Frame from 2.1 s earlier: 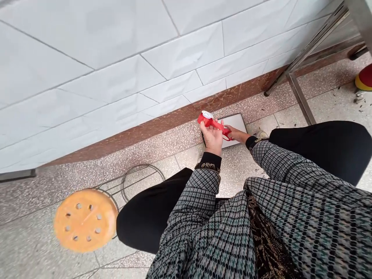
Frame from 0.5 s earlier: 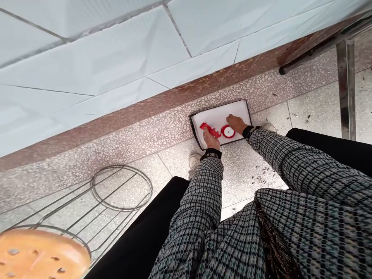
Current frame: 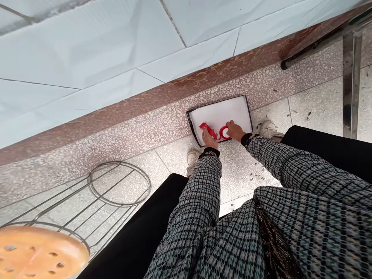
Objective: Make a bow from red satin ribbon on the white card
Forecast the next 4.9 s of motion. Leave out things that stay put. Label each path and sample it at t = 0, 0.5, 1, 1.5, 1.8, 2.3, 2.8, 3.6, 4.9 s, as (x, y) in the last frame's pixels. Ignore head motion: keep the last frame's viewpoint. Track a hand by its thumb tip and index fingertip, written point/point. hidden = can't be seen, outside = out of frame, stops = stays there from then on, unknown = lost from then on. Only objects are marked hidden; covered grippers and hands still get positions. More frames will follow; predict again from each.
white spool wrapped in red ribbon: (204, 127) (206, 129) (207, 130) (211, 130) (211, 129) (210, 128) (215, 129) (218, 126) (249, 117)
red satin ribbon roll: (225, 133) (222, 134) (227, 137) (222, 137) (221, 137) (218, 136) (222, 137) stops
left hand: (204, 126)/(208, 127) (206, 128)/(211, 130) (206, 129)/(211, 132) (212, 129)/(214, 131) (212, 128)/(213, 129) (213, 127)/(210, 127) (218, 128)/(211, 127) (221, 128)/(216, 125) (244, 110)/(252, 109)
right hand: (229, 132)/(227, 127) (225, 138)/(224, 127) (230, 135)/(228, 130) (226, 136)/(225, 131) (225, 135)/(224, 131) (222, 132)/(221, 132) (224, 132)/(224, 134) unknown

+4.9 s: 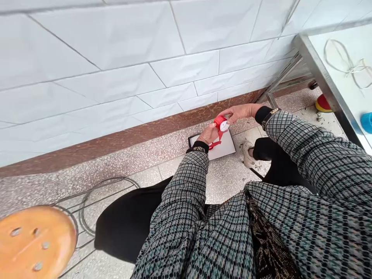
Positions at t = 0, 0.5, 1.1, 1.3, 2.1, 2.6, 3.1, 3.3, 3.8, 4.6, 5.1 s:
white spool wrapped in red ribbon: (221, 124) (218, 136) (208, 112) (206, 111) (214, 106) (213, 106) (210, 106) (213, 106) (214, 110) (213, 110) (216, 106)
left hand: (217, 119)/(224, 122) (213, 120)/(226, 132) (208, 111)/(208, 104) (211, 115)/(206, 106) (218, 112)/(215, 120) (219, 116)/(208, 109) (218, 111)/(209, 103) (220, 111)/(211, 105) (222, 118)/(210, 101) (223, 117)/(213, 105) (221, 114)/(213, 106)
right hand: (228, 125)/(217, 120) (225, 135)/(223, 135) (207, 112)/(212, 116) (204, 111)/(210, 115) (212, 99)/(216, 101) (217, 99)/(218, 100) (211, 102)/(214, 105) (213, 102)/(216, 105) (215, 103)/(219, 104) (212, 102)/(217, 104) (215, 101)/(222, 108)

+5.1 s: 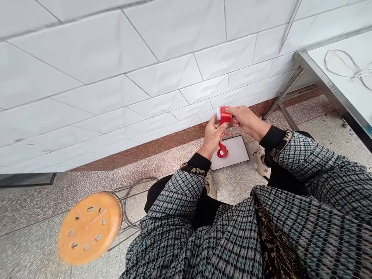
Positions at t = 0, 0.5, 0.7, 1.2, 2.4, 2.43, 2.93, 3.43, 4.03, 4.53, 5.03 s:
right hand: (225, 111)/(230, 116) (225, 110)/(227, 114) (225, 113)/(227, 115) (222, 113)/(225, 118) (224, 112)/(225, 114) (225, 112)/(225, 114) (219, 117)/(224, 121) (223, 114)/(225, 115) (225, 113)/(227, 116) (226, 112)/(227, 113) (220, 116)/(224, 119)

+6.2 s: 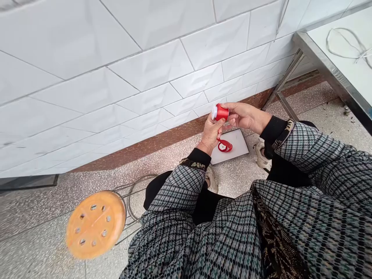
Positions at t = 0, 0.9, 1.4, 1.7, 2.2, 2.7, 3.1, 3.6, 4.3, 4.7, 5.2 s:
white spool wrapped in red ribbon: (220, 113) (225, 109) (224, 113) (223, 109) (222, 113) (218, 121) (213, 115) (220, 111) (222, 120) (225, 110) (226, 112)
left hand: (225, 116)/(222, 114) (228, 115)/(222, 118) (228, 117)/(221, 107) (229, 118)/(224, 119) (222, 123)/(215, 122) (222, 133)/(213, 110) (218, 119)/(207, 110) (221, 119)/(219, 126) (228, 129)/(219, 110) (228, 119)/(221, 117) (228, 122)/(226, 124)
right hand: (217, 107)/(220, 109) (224, 102)/(225, 101) unknown

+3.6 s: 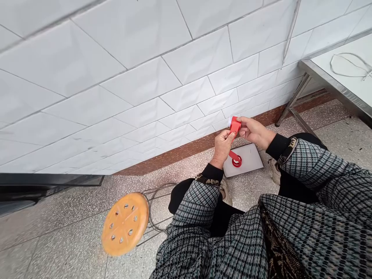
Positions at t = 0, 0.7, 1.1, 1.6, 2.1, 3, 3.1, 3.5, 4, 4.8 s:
white spool wrapped in red ribbon: (235, 125) (237, 132) (240, 124) (240, 125) (241, 133) (243, 124) (243, 125) (242, 128) (245, 124) (244, 130)
left hand: (235, 131)/(234, 137) (242, 140)/(234, 124) (242, 131)/(236, 130) (242, 133)/(240, 136) (245, 142)/(241, 124) (242, 133)/(243, 138) (241, 132)/(244, 140) (244, 134)/(242, 138) (243, 135)/(246, 142) (248, 138)/(241, 123)
right hand: (236, 120)/(237, 120) (238, 127)/(239, 126) (239, 120)/(240, 121) (241, 120)/(243, 119) (241, 128)/(241, 126) (243, 120)/(244, 123) (244, 120)/(244, 122) (243, 123)/(243, 123) (246, 119)/(247, 120) (245, 126)/(246, 125)

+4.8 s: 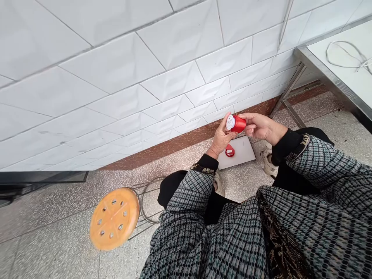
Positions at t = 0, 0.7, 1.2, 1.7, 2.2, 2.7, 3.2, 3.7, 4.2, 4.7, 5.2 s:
white spool wrapped in red ribbon: (236, 123) (235, 126) (222, 118) (229, 111) (233, 114) (232, 120) (235, 109) (233, 115) (232, 124) (234, 113) (235, 115)
left hand: (240, 132)/(233, 115) (239, 135)/(234, 118) (227, 122)/(222, 119) (228, 118)/(230, 126) (235, 120)/(232, 121) (236, 127)/(230, 112) (233, 119)/(231, 121) (235, 121)/(234, 125) (237, 134)/(232, 116) (234, 120)/(233, 120) (235, 123)/(231, 118)
right hand: (237, 119)/(237, 117) (235, 121)/(238, 119) (223, 109)/(225, 116) (230, 109)/(230, 110) (235, 110)/(236, 110) (233, 114)/(235, 114) (233, 106)/(241, 110) (235, 109)/(238, 109) (233, 118)/(236, 118) (231, 109)/(236, 114) (236, 109)/(238, 109)

